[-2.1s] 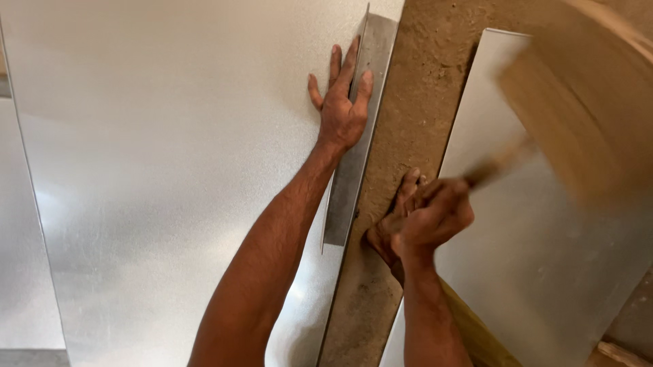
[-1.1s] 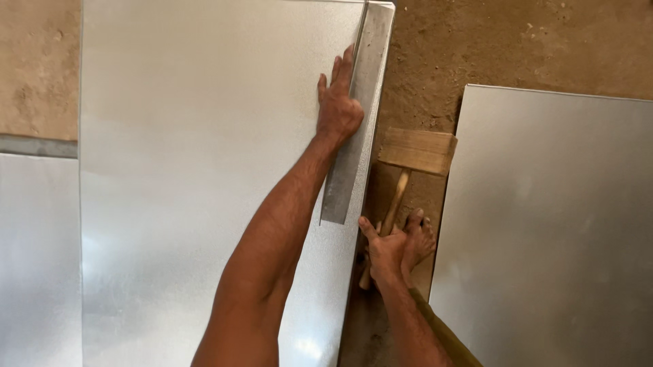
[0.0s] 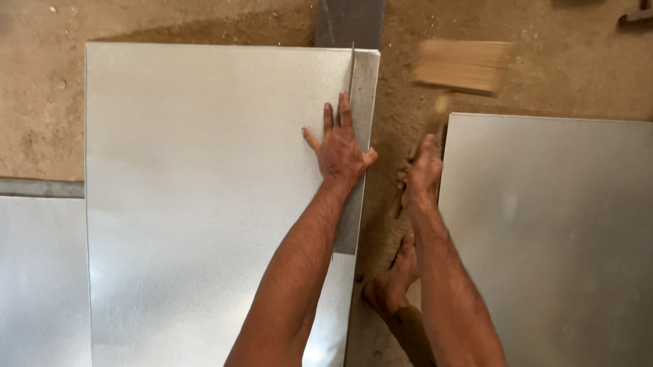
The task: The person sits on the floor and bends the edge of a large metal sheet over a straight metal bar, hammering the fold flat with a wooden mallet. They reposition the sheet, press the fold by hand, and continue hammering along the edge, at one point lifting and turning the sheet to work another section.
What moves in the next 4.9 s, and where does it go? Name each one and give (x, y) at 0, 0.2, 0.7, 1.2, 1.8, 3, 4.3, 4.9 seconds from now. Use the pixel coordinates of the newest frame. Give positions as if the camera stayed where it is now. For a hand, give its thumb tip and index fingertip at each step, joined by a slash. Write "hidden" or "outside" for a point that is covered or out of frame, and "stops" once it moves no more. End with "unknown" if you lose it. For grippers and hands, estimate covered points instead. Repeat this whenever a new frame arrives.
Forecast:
wooden mallet: (461, 67) (424, 60) (414, 82) (414, 107) (482, 106) (436, 56) (492, 209) (510, 261)
metal angle bar: (355, 153) (355, 150) (354, 148) (356, 147) (357, 147) (358, 150) (356, 157) (327, 293)
left hand: (371, 156)/(342, 95) (371, 153)/(341, 92) (370, 153)/(340, 91) (372, 152)/(341, 91) (371, 152)/(343, 93) (377, 136)/(347, 91) (345, 100)/(336, 76) (318, 267)/(309, 243)
right hand: (431, 136)/(411, 159) (421, 136)/(406, 161) (415, 154)/(403, 178) (415, 176)/(402, 199) (429, 187)/(409, 207) (424, 140)/(415, 163) (434, 279)/(400, 298) (535, 361)/(543, 354)

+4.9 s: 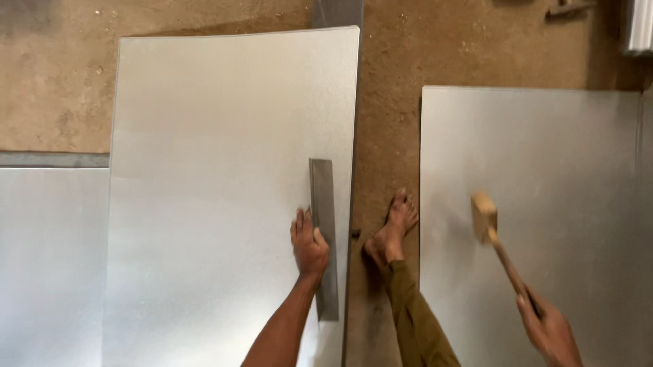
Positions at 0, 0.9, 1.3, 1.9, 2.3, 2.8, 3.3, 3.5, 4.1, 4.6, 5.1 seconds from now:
wooden mallet: (484, 216) outside outside outside stops
metal angle bar: (324, 240) outside outside stops
large galvanized metal sheet: (230, 214) (230, 214) (230, 214) (254, 218) (335, 237) (348, 249) (356, 257) (389, 277) (507, 342) (511, 352) (511, 352)
left hand: (316, 222)/(307, 201) outside/(146, 350) outside outside (205, 364)/(208, 358) (162, 347)/(161, 335) (240, 341)/(232, 333) (283, 344)/(275, 338) outside outside outside
right hand: (514, 295)/(522, 293) outside outside outside outside outside outside outside outside outside outside

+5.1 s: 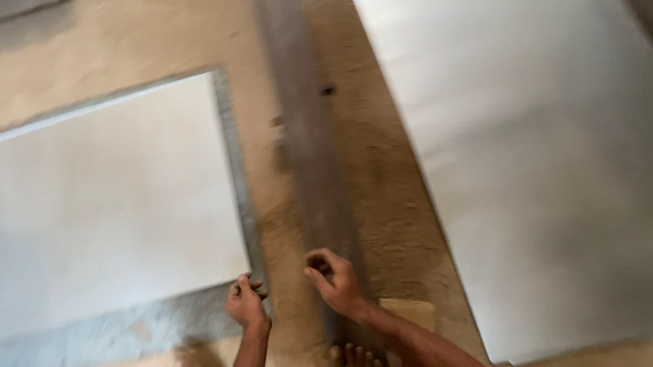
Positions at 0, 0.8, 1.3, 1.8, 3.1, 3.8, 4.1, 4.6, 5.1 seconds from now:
wooden mallet: (408, 314) (408, 314) (408, 314) (408, 314) (408, 314) (408, 314) (408, 314) (402, 311) (418, 267)
metal angle bar: outside outside outside hidden outside (310, 207) (330, 210) (343, 210) (342, 220)
large galvanized metal sheet: (112, 209) (42, 225) (186, 220) (167, 214) (217, 243) (170, 231) (226, 243) stops
left hand: (247, 275)/(256, 274) (169, 348)/(192, 324) (223, 309)/(240, 309) (212, 319)/(213, 325) outside (306, 201)/(294, 178) (345, 204)/(312, 179) (362, 209)/(338, 179) (366, 218)/(356, 199)
right hand: (312, 269)/(313, 260) (200, 234)/(214, 239) (379, 235)/(391, 207) (352, 250)/(364, 220) (370, 242)/(375, 224) (349, 246)/(351, 219) (391, 275)/(393, 260) (389, 353)/(389, 351) (414, 355)/(419, 353)

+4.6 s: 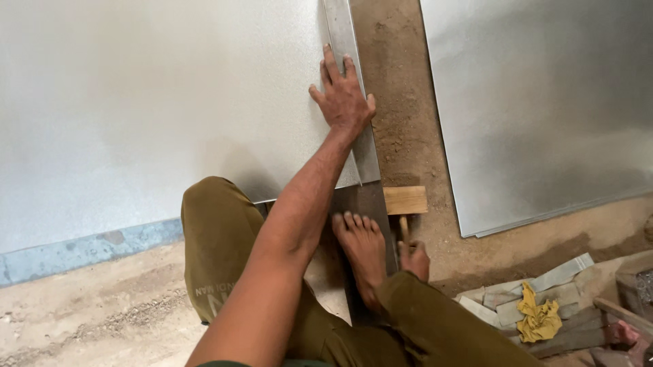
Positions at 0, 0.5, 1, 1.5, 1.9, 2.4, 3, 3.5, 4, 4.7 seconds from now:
wooden mallet: (405, 200) (433, 153) (411, 168) (497, 170) (414, 183) (534, 240) outside outside outside (407, 7)
metal angle bar: (353, 90) (351, 103) (351, 117) (355, 124) (357, 121) (356, 122) (348, 88) stops
left hand: (367, 96)/(344, 54) (370, 106)/(363, 82) (355, 112)/(358, 115) (357, 108)/(361, 108) (359, 112)/(361, 114) (360, 111)/(363, 112) (359, 67)/(315, 4) (358, 75)/(316, 10) (359, 71)/(316, 5) (363, 113)/(325, 55)
right hand: (383, 240)/(382, 239) (417, 236)/(419, 235) (409, 245)/(409, 238) (420, 248)/(422, 241) (414, 256)/(414, 250) (433, 255)/(433, 252) (415, 73)/(401, 98) (420, 63)/(405, 90) (405, 75)/(396, 98) (408, 108)/(403, 133)

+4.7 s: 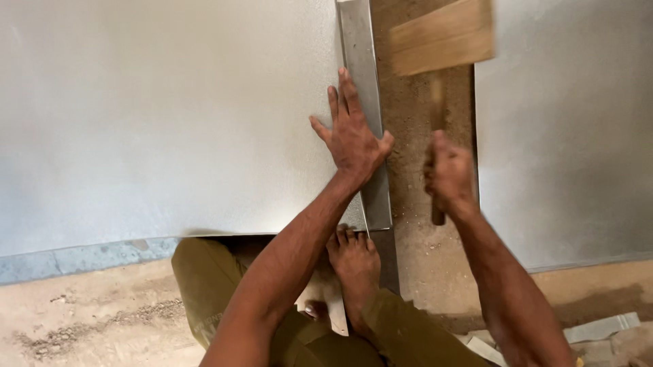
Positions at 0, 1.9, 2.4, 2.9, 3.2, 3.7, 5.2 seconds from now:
wooden mallet: (442, 38) (459, 175) (595, 325) (570, 233) (493, 153) (567, 114) (435, 52)
metal angle bar: (367, 115) (375, 153) (377, 148) (380, 142) (378, 137) (374, 120) outside
left hand: (385, 135)/(342, 76) (390, 82)/(366, 81) unknown
right hand: (436, 141)/(428, 168) (444, 250)/(438, 266) (349, 249)/(350, 240) (451, 247)/(439, 258) (445, 220)/(433, 237) (457, 169)/(436, 190) (390, 149)/(406, 161)

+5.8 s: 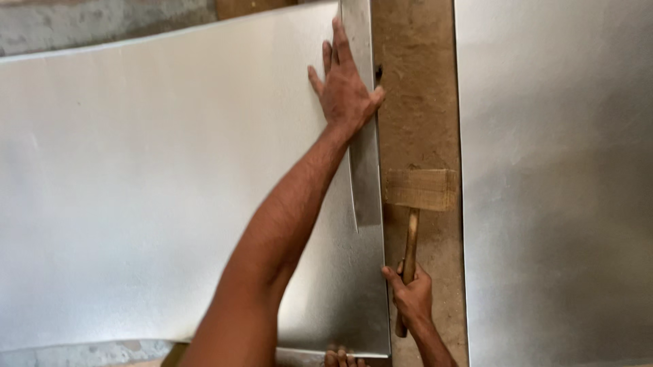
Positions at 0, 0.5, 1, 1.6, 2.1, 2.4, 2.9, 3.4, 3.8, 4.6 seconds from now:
wooden mallet: (420, 190) (467, 193) (436, 206) (424, 202) (440, 212) (274, 250) (431, 215) outside outside (468, 18)
metal angle bar: (362, 112) (365, 118) (353, 117) (363, 122) (364, 130) (364, 127) (364, 117) stops
left hand: (381, 87)/(335, 23) (388, 84)/(339, 23) (342, 81)/(331, 21) (380, 83)/(335, 25) (376, 87)/(339, 31) (377, 85)/(338, 28) (382, 94)/(337, 27) (380, 103)/(337, 36) (382, 104)/(339, 36) (363, 75)/(340, 39)
right hand: (386, 268)/(399, 275) (413, 270)/(410, 285) (385, 283)/(401, 291) (390, 281)/(401, 289) (410, 293)/(401, 310) (305, 325)/(310, 325) (434, 266)/(422, 272) (442, 86)/(426, 114) (431, 84)/(420, 114) (447, 126)/(430, 154)

